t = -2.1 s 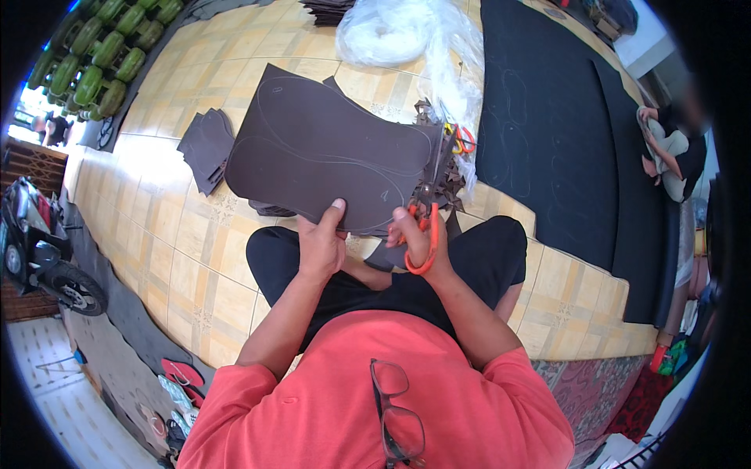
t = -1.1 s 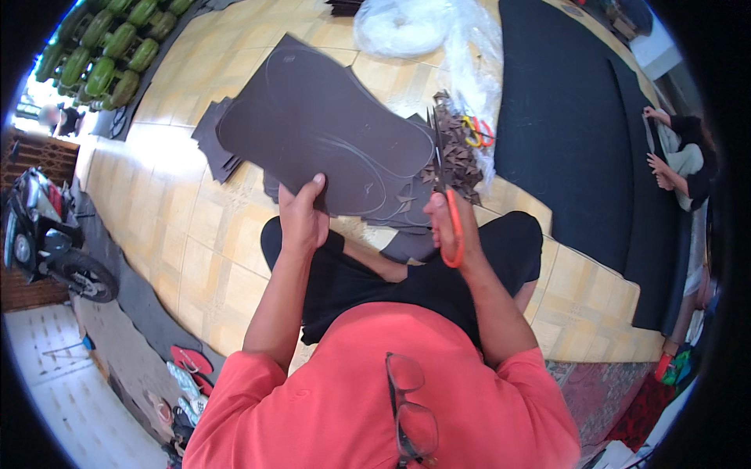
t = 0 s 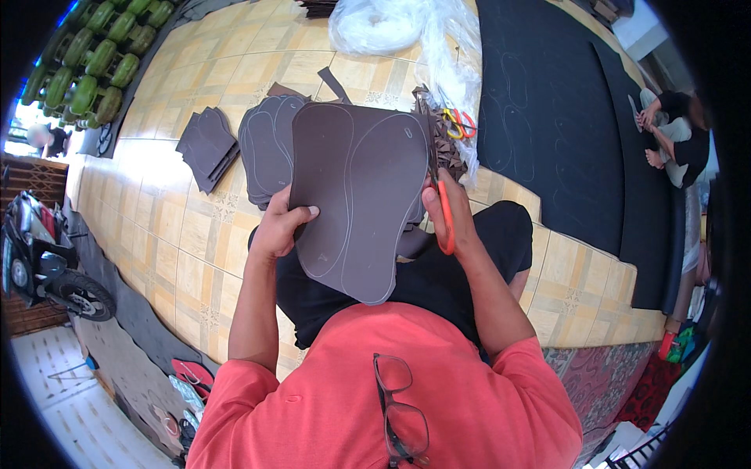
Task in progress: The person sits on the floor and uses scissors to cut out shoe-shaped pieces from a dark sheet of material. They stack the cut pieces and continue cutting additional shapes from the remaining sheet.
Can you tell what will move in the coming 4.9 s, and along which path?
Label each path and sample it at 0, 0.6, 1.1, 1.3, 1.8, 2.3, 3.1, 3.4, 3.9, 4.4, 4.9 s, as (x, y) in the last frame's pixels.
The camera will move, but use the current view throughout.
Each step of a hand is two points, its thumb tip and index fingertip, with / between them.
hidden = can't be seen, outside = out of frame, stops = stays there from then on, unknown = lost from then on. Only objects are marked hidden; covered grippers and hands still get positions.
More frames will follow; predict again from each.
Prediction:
orange-handled scissors: (437, 178) (432, 189) (444, 197) (448, 194) (453, 186) (455, 187) (438, 186) (430, 180) (427, 194) (421, 203) (435, 186)
brown sheet with sole outlines: (356, 197) (340, 211) (270, 147) (280, 140) stops
brown sheet with sole outlines: (382, 173) (382, 173) (382, 173) (382, 173) (382, 173) (399, 160) (319, 133) (315, 142) (302, 131) (314, 143) (350, 202)
left hand: (313, 214)/(322, 185) (299, 216)/(311, 191) (251, 171)/(232, 159) (294, 162)/(277, 148) (373, 208)/(352, 191) (371, 178)/(368, 181) (331, 173)/(325, 155) (328, 182)/(323, 163) (300, 163)/(299, 147) (305, 166)/(304, 152) (318, 206)/(316, 190)
right hand: (422, 189)/(433, 193) (426, 200)/(433, 211) (439, 209)/(438, 229) (442, 205)/(441, 225) (445, 194)/(441, 215) (444, 194)/(440, 214) (428, 195)/(426, 206) (416, 189)/(421, 196) (423, 205)/(426, 219) (417, 215)/(418, 228) (421, 201)/(436, 205)

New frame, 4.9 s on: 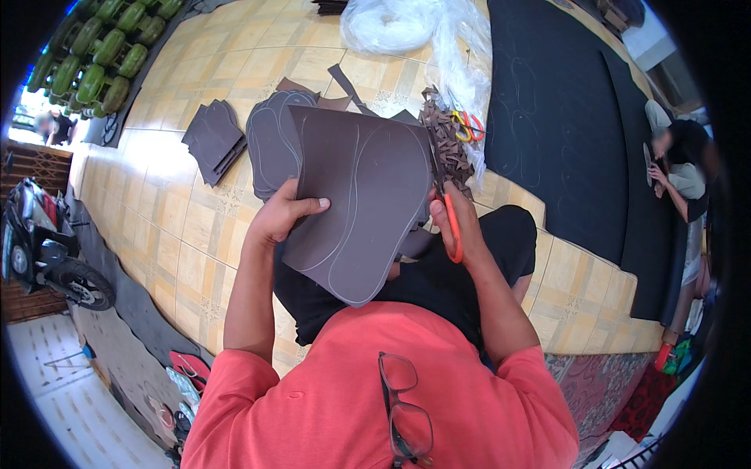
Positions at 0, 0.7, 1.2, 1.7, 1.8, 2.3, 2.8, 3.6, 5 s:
orange-handled scissors: (442, 188) (438, 198) (458, 182) (441, 188) (446, 184) (444, 183) (437, 186) (442, 184) (456, 192)
brown sheet with sole outlines: (358, 199) (354, 214) (359, 230) (333, 140) (328, 138) (326, 140) (316, 129) (343, 163) (319, 177)
left hand: (325, 203)/(323, 187) (324, 214)/(326, 197) (310, 187)/(329, 196) (353, 187)/(345, 168) (345, 187)/(335, 165) (340, 191)/(329, 168) (321, 175)/(314, 154) (316, 193)/(317, 170) (292, 196)/(294, 174)
right hand: (429, 202)/(443, 206) (429, 211)/(449, 220) (435, 198)/(429, 189) (421, 199)/(410, 199) (432, 190)/(420, 192) (426, 192)/(431, 198) (428, 196)/(423, 204) (432, 194)/(430, 206) (446, 198)/(447, 219)

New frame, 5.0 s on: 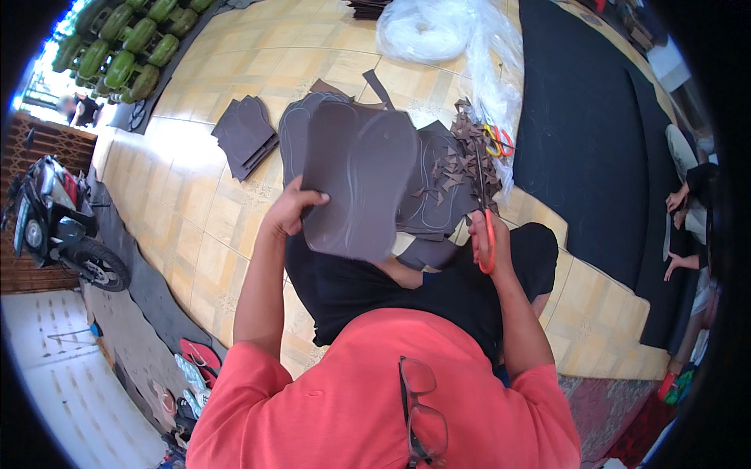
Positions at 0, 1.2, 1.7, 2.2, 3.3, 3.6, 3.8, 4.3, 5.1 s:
orange-handled scissors: (485, 206) (488, 201) (483, 204) (467, 194) (470, 198) (472, 203) (471, 209) (477, 205) (469, 193)
brown sheet with sole outlines: (356, 182) (318, 143) stops
brown sheet with sole outlines: (432, 188) (430, 173) (368, 132) (356, 145) (387, 201) (388, 207) (381, 208) (380, 220) (359, 142)
left hand: (324, 198)/(326, 176) (406, 181)/(401, 171) (382, 182)/(380, 163) (368, 189)/(364, 171) (352, 206)/(349, 189) (354, 212)/(351, 193) (346, 212)/(345, 196) (349, 224)/(353, 207) (370, 190)/(365, 169)
right hand: (475, 212)/(473, 232) (477, 205)/(474, 226) (470, 209)/(472, 229) (455, 201)/(457, 204) (461, 208)/(462, 210) (457, 213)/(472, 218) (460, 222)/(478, 232) (464, 225)/(469, 236) (458, 200)/(446, 199)

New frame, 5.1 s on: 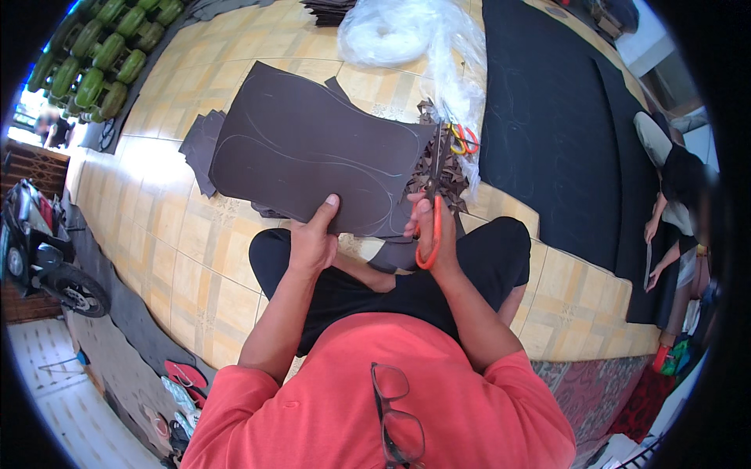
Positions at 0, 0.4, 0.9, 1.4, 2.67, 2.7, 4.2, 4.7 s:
orange-handled scissors: (433, 193) (427, 190) (423, 201) (434, 203) (436, 206) (438, 205) (456, 194) (442, 202)
brown sheet with sole outlines: (317, 152) (316, 153) (298, 143) (317, 157) (353, 231) (349, 228) (279, 155) (279, 155)
brown sheet with sole outlines: (394, 150) (394, 150) (394, 150) (394, 150) (394, 150) (394, 150) (397, 176) (324, 142)
left hand: (333, 198)/(326, 178) (329, 202)/(323, 180) (308, 186)/(297, 164) (303, 196)/(299, 172) (314, 243)/(323, 216) (313, 243)/(322, 216) (371, 189)/(366, 178) (338, 188)/(329, 163)
right hand: (422, 201)/(410, 201) (410, 199)/(420, 205) (417, 209)/(418, 223) (425, 213)/(423, 226) (433, 213)/(437, 230) (435, 213)/(438, 231) (446, 199)/(441, 218) (430, 208)/(429, 222)

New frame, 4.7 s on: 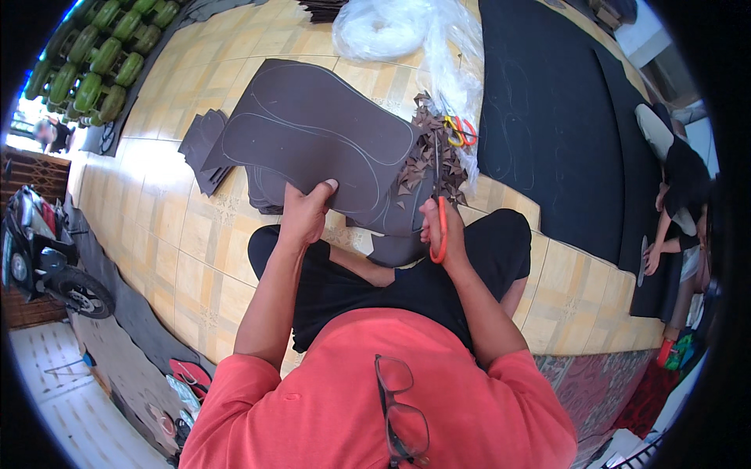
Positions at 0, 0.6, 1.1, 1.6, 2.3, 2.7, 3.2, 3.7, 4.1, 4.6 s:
orange-handled scissors: (439, 195) (426, 185) (430, 194) (430, 194) (428, 200) (447, 184) (423, 183) (421, 186) (418, 201) (420, 201)
brown sheet with sole outlines: (315, 138) (306, 141) (310, 144) (345, 200) (340, 217) (345, 235) (311, 155) (311, 158) (293, 135) (311, 144)
left hand: (332, 183)/(323, 159) (332, 190)/(326, 169) (300, 187)/(297, 165) (305, 220)/(315, 203) (298, 230)/(310, 212) (299, 213)/(323, 209) (332, 195)/(322, 177) (328, 200)/(319, 183) (287, 173)/(282, 155) (294, 178)/(293, 161)
right hand: (426, 201)/(426, 215) (412, 193)/(421, 200) (420, 202)/(418, 221) (416, 204)/(430, 204) (420, 212)/(432, 222) (422, 199)/(419, 194) (413, 192)/(398, 203) (404, 192)/(414, 198) (410, 209)/(418, 226) (412, 213)/(417, 224)

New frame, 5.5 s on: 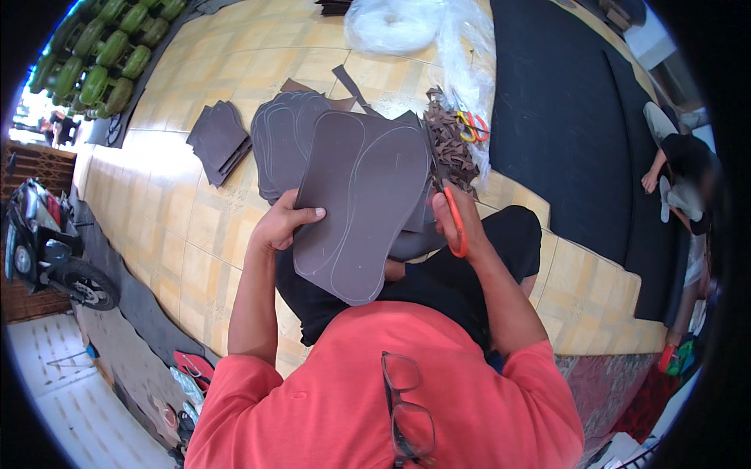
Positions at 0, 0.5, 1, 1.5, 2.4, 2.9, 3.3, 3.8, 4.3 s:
orange-handled scissors: (442, 188) (443, 188) (459, 193) (460, 186) (454, 187) (436, 171) (438, 179) (447, 183) (447, 185)
brown sheet with sole outlines: (359, 202) (351, 205) (287, 140) stops
brown sheet with sole outlines: (395, 196) (395, 196) (395, 196) (394, 170) (321, 119) (316, 134) (313, 133) (332, 143) (359, 191)
left hand: (322, 213)/(323, 196) (319, 212)/(326, 196) (261, 154)/(245, 146) (383, 214)/(363, 196) (345, 169)/(337, 155) (348, 188)/(340, 168) (339, 183)/(335, 164) (314, 176)/(315, 159) (323, 208)/(327, 187)
right hand: (432, 195)/(442, 206) (442, 193)/(443, 215) (453, 199)/(449, 223) (451, 189)/(449, 212) (442, 192)/(440, 210) (422, 179)/(431, 186) (427, 186)/(434, 200) (440, 189)/(436, 204) (435, 193)/(448, 195)

